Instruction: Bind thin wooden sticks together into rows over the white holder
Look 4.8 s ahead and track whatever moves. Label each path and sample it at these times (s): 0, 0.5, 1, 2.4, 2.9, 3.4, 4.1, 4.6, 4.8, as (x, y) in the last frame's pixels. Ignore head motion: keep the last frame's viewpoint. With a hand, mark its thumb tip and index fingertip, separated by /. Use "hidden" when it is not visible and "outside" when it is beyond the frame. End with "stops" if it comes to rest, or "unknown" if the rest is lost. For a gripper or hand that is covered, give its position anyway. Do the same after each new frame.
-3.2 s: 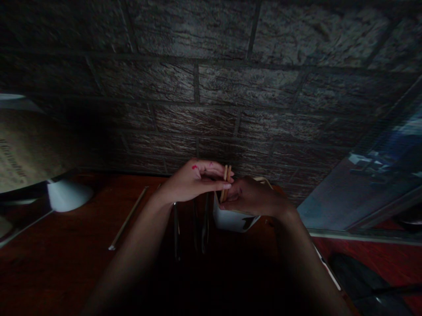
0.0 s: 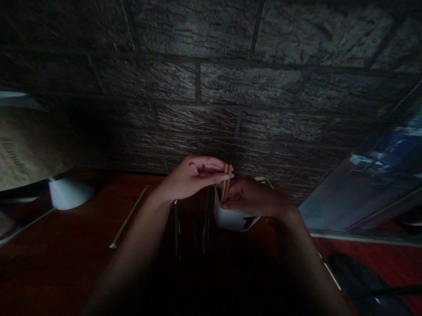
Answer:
left hand: (230, 180)/(233, 173) (234, 180)/(236, 173) (234, 181)/(236, 174) (232, 187)/(234, 183) (231, 187)/(234, 183) (231, 188)/(233, 185) (230, 191)/(234, 183) (225, 186)/(229, 177) (225, 185)/(229, 178)

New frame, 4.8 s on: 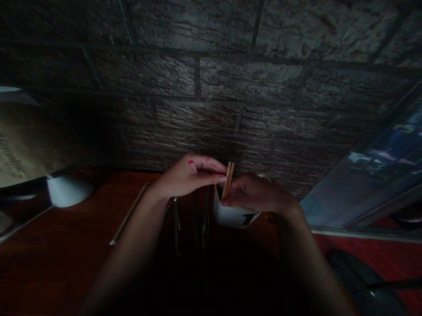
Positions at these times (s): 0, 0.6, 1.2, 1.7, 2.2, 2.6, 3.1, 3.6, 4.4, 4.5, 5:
left hand: (225, 181)/(229, 175) (227, 181)/(230, 176) (230, 184)/(233, 178) (231, 184)/(233, 182) (231, 183)/(233, 181) (230, 187)/(234, 181) (230, 189)/(233, 181) (229, 186)/(233, 179) (229, 186)/(233, 178) (229, 186)/(233, 178) (230, 181)/(235, 176)
right hand: (226, 204)/(228, 207) (225, 201)/(231, 207) (226, 200)/(235, 207) (226, 202)/(239, 208) (225, 202)/(238, 208) (225, 202)/(236, 208) stops

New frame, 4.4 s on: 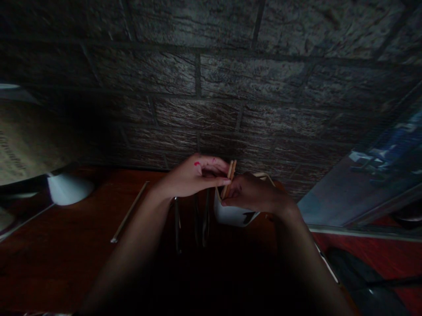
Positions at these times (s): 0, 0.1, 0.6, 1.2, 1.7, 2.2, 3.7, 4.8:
left hand: (229, 184)/(234, 176) (230, 184)/(234, 176) (231, 179)/(235, 174) (231, 182)/(236, 175) (230, 183)/(236, 175) (229, 188)/(232, 185) (226, 201)/(224, 204) (228, 202)/(227, 203)
right hand: (225, 203)/(236, 208) (225, 203)/(236, 208) (228, 201)/(234, 207) (230, 201)/(236, 208) (229, 202)/(233, 208) (229, 202)/(230, 207) (228, 179)/(228, 185) (227, 185)/(223, 185)

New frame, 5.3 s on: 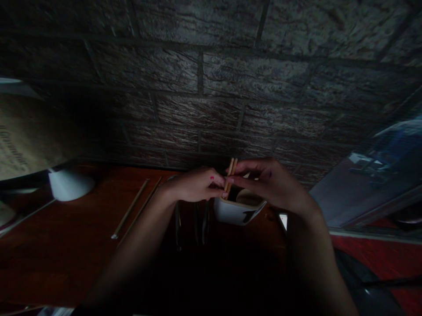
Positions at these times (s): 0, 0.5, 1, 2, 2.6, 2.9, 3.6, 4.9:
left hand: (228, 196)/(225, 202) (228, 196)/(226, 202) (228, 195)/(225, 202) (226, 204)/(223, 206) (221, 199)/(228, 195) (221, 193)/(227, 184) (227, 182)/(231, 183) (229, 184)/(231, 186)
right hand: (229, 182)/(228, 184) (228, 182)/(227, 185) (227, 183)/(228, 187) (225, 188)/(226, 191) (235, 190)/(230, 185) (234, 200)/(227, 195) (233, 174)/(230, 167) (231, 176)/(226, 174)

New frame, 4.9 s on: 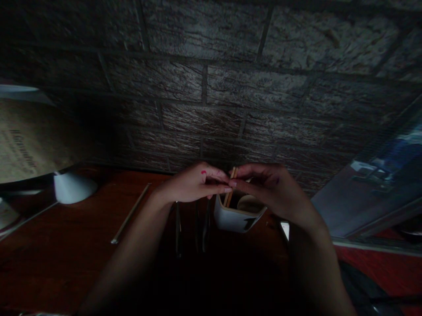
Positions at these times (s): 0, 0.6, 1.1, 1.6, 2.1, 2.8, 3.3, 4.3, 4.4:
left hand: (231, 191)/(233, 192) (231, 192)/(231, 195) (233, 192)/(232, 193) (233, 194)/(232, 197) (233, 195)/(230, 200) (232, 198)/(230, 201) (232, 199)/(231, 202) (233, 198)/(232, 201) (236, 199)/(233, 203)

